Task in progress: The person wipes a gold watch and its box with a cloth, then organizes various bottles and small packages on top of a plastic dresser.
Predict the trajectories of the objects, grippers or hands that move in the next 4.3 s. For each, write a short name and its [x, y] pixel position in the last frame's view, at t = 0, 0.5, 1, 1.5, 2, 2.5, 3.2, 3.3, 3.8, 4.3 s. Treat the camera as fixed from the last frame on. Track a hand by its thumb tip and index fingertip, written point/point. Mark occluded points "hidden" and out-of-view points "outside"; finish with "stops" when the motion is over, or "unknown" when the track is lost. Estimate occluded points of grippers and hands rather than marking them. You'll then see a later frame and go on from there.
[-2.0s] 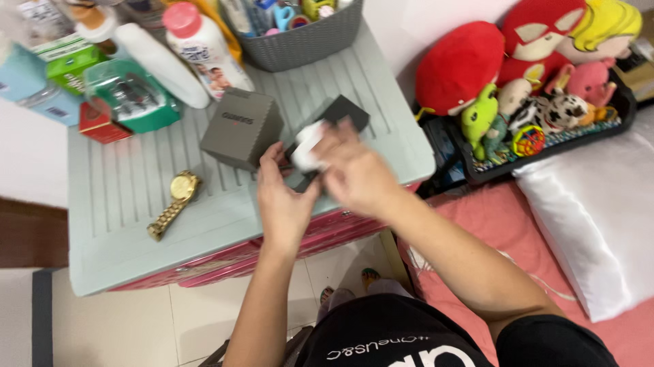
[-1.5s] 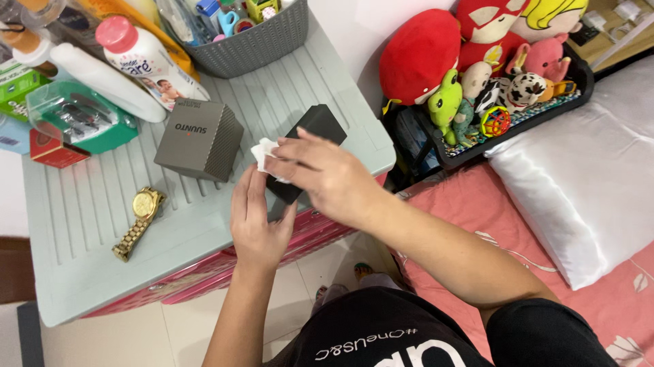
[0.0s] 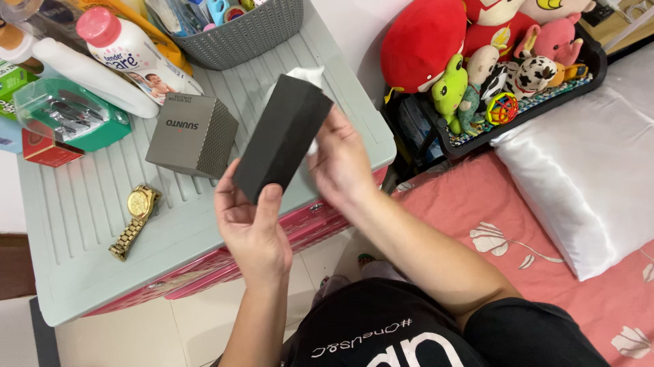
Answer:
white wiping cloth: [308, 82] [256, 200] [348, 94] [298, 127] [277, 137] [186, 225] [103, 246] [105, 242] [122, 257] [125, 257]
long black box: [282, 138] [270, 134] [279, 156] stops
gold wristwatch: [137, 208] [137, 208] [137, 208] [137, 208] [144, 199] [103, 207] [161, 283] [166, 276] [171, 281] [176, 287]
left hand: [274, 188]/[238, 163] [283, 178]/[226, 160] [290, 191]/[239, 168] [294, 193]/[245, 172] [164, 207]/[118, 190] [134, 201]/[89, 199] [46, 281]/[113, 222] [55, 280]/[123, 221] [30, 297]/[115, 229] [62, 296]/[136, 231]
right hand: [311, 123]/[306, 93] [290, 208]/[272, 188] [363, 111]/[355, 77] [336, 139]/[302, 126] [304, 140]/[289, 118] [205, 216]/[179, 204] [150, 268]/[105, 257] [156, 263]/[112, 250] [168, 274]/[124, 268] [166, 264]/[124, 263]

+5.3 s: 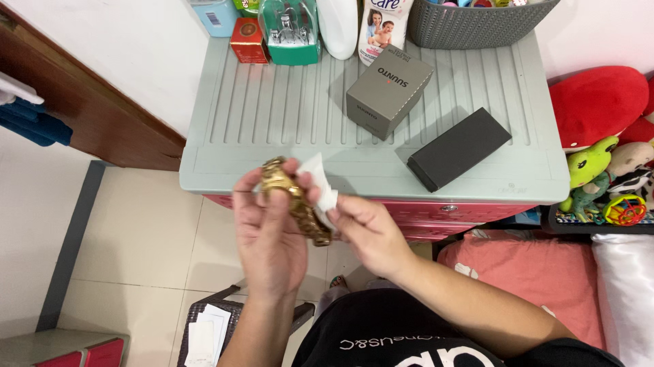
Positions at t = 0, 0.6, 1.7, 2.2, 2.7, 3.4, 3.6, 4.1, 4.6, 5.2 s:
white wiping cloth: [319, 183] [325, 161] [399, 258] [501, 337] outside outside [496, 359] [466, 363] [487, 323] [475, 333]
gold wristwatch: [283, 189] [262, 179] [398, 253] [480, 341] outside outside outside [481, 362] [445, 329] [481, 355]
left hand: [280, 192]/[269, 168] [227, 181]/[245, 147] [339, 271]/[386, 221] [460, 347]/[460, 313] outside/[513, 354] outside/[498, 337] outside/[512, 343] [434, 330]/[465, 302] [431, 313]/[440, 279] [464, 337]/[474, 297]
right hand: [332, 215]/[315, 203] [355, 199]/[337, 183] [409, 275]/[404, 266] outside/[533, 339] outside outside outside outside/[497, 357] [489, 347]/[487, 320] [468, 354]/[465, 334]

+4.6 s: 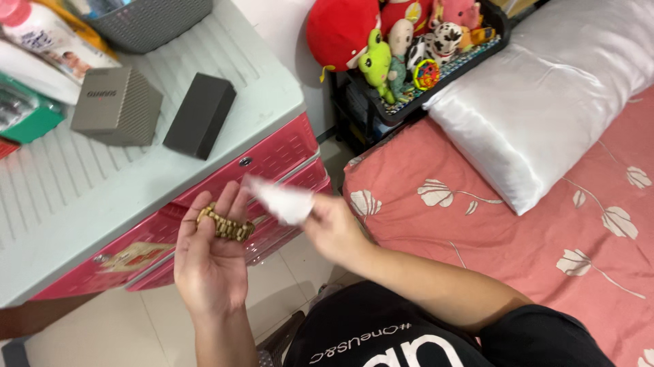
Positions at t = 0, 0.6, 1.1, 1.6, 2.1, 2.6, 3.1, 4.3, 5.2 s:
white wiping cloth: [282, 201] [270, 213] [290, 251] [290, 223] [313, 200] [311, 203] [291, 208] [345, 186] [286, 160]
gold wristwatch: [225, 223] [239, 220] [238, 235] [269, 226] [291, 219] [258, 218] [299, 223] [293, 228] [204, 247]
left hand: [205, 220]/[209, 193] [219, 216]/[226, 186] [205, 217]/[226, 191] [252, 213]/[271, 199] [285, 231]/[277, 199] [253, 228]/[261, 216] [295, 235]/[297, 223] [288, 232]/[298, 223] [205, 258]/[186, 232]
right hand: [299, 216]/[279, 199] [275, 231]/[263, 219] [294, 252]/[275, 234] [294, 220]/[281, 231] [300, 218]/[293, 220] [297, 208]/[297, 202] [310, 180]/[295, 193] [335, 163]/[327, 162] [286, 166]/[288, 142]

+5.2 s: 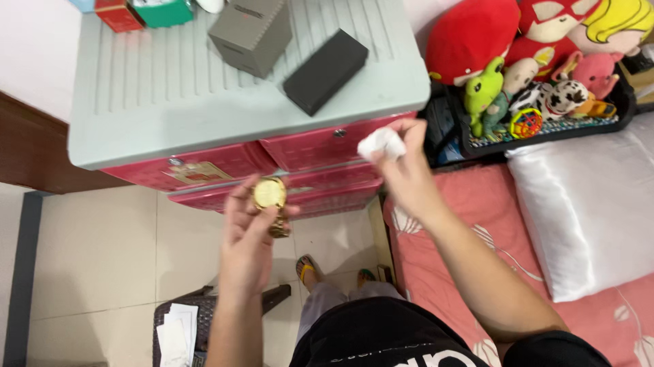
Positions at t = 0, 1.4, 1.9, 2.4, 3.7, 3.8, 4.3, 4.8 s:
white wiping cloth: [380, 145] [362, 58] [361, 26] [344, 44] outside outside outside outside
long black box: [326, 72] [326, 72] [326, 72] [306, 60] outside outside stops
gold wristwatch: [270, 196] outside outside [180, 11] [197, 11] outside outside outside
grey Suunto box: [251, 34] [251, 34] [251, 34] [235, 7] [285, 26] stops
left hand: [269, 207]/[257, 174] outside [243, 13]/outside [255, 59]/[199, 18] [246, 67]/[215, 2] [214, 28]/outside outside outside
right hand: [378, 151]/[391, 128] [365, 83]/[354, 64] [354, 48]/[344, 2] [340, 80]/[312, 28] [312, 25]/outside outside outside outside

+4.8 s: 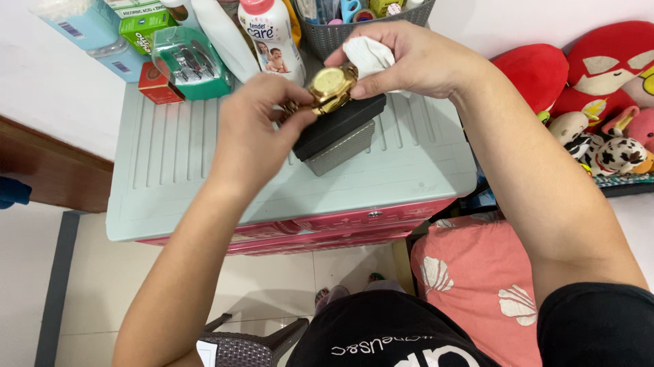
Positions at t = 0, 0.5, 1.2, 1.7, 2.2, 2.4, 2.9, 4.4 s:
white wiping cloth: [369, 58] [377, 57] [387, 141] [388, 139] [366, 97] [350, 73] [340, 69] [411, 150]
long black box: [337, 122] [337, 122] [332, 113] [300, 110] [242, 124] [237, 136] [230, 133] [314, 94]
gold wristwatch: [330, 86] [330, 98] [322, 100] [294, 89] [229, 102] [231, 120] [225, 119] [309, 66]
grey Suunto box: [339, 150] [339, 150] [331, 151] [312, 144] [269, 149] [264, 158] [255, 162] [327, 114]
left hand: [310, 116]/[305, 99] [320, 142]/[309, 119] [332, 176]/[290, 112] [302, 157]/[261, 115] [257, 168]/[203, 136] [254, 181]/[204, 152] [221, 168]/[201, 145] [334, 146]/[287, 93]
right hand: [355, 98]/[332, 63] [365, 75]/[356, 60] [413, 159]/[399, 130] [412, 157]/[381, 132] [383, 97]/[374, 90] [373, 78]/[366, 72] [364, 79]/[348, 70] [421, 169]/[411, 141]

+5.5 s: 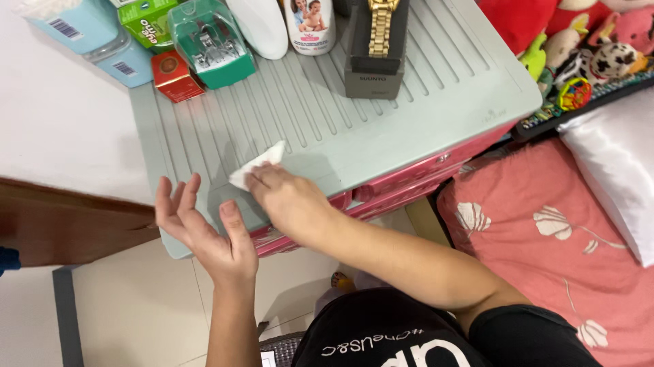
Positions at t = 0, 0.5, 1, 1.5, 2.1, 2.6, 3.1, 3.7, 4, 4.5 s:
white wiping cloth: [256, 166] [406, 141] [278, 145] [255, 126] [318, 131] [269, 79] [274, 132] [259, 162] [213, 138] [231, 193]
left hand: [223, 201]/[183, 185] [139, 219]/[130, 196] [139, 222]/[136, 197] [160, 215]/[156, 193] [177, 209]/[159, 194] [178, 211]/[163, 197] [142, 240]/[127, 211] [183, 243]/[166, 227] [221, 207]/[198, 174] [215, 197]/[217, 177]
right hand: [277, 192]/[262, 170] [405, 177]/[393, 149] [309, 181]/[278, 152] [279, 146]/[251, 131] [326, 164]/[316, 152] [284, 103]/[268, 94] [307, 139]/[276, 133] [290, 191]/[263, 173] [248, 162]/[222, 152] [247, 194]/[217, 187]

